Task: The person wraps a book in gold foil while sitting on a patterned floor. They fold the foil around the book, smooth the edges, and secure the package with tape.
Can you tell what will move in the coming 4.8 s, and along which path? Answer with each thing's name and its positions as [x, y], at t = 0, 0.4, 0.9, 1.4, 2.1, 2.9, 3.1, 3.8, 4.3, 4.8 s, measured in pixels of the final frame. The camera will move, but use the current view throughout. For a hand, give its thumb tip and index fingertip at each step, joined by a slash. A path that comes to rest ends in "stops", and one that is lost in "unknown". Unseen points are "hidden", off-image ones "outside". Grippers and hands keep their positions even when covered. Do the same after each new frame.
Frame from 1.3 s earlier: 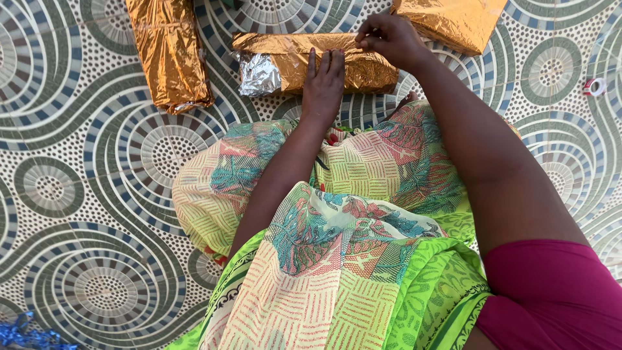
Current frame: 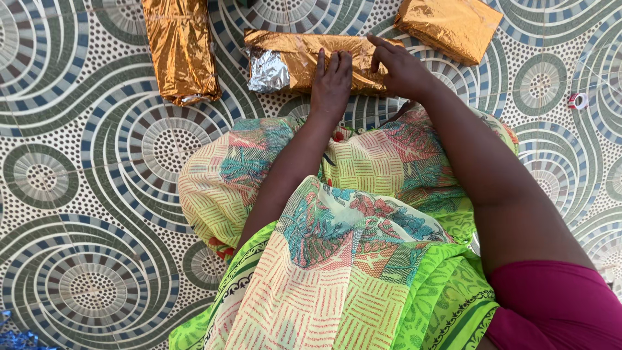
book partly wrapped in gold foil: [323, 63] [322, 62] [325, 63] [324, 62] [315, 68] [330, 28] [354, 35] [340, 49] [328, 40] [329, 51]
left hand: [340, 82]/[347, 52] [337, 83]/[349, 53] [337, 83]/[349, 52] [341, 90]/[346, 57] [297, 88]/[299, 89] [337, 52]/[295, 19] [353, 74]/[312, 2] [336, 91]/[318, 27] [314, 70]/[302, 25] [320, 56]/[295, 34]
right hand: [389, 78]/[378, 68] [392, 69]/[378, 57] [388, 91]/[377, 88] [412, 45]/[408, 28] [325, 76]/[331, 32] [359, 67]/[366, 29] [350, 81]/[355, 64] [349, 97]/[356, 69] [345, 101]/[354, 48] [359, 49]/[354, 40]

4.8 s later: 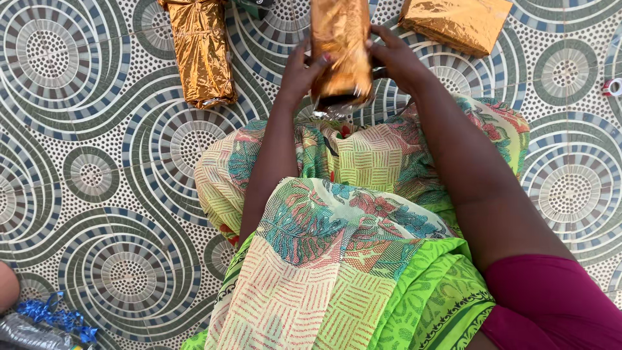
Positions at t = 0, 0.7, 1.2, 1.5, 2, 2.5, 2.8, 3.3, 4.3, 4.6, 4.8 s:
left hand: [331, 56]/[307, 36] [348, 61]/[327, 47] [333, 70]/[321, 53] [328, 86]/[325, 61] [322, 99]/[323, 80] [322, 97]/[320, 80] [318, 98]/[317, 73] [316, 97]/[317, 79] [315, 102]/[318, 72] [308, 102]/[310, 72] [307, 100]/[302, 73]
right hand: [369, 47]/[365, 38] [385, 35]/[370, 41] [363, 70]/[386, 35] [373, 77]/[386, 55] [375, 88]/[379, 74] [376, 87]/[376, 72] [375, 83]/[376, 64] [376, 83]/[374, 68] [377, 87]/[374, 60] [375, 85]/[371, 57] [381, 85]/[378, 58]

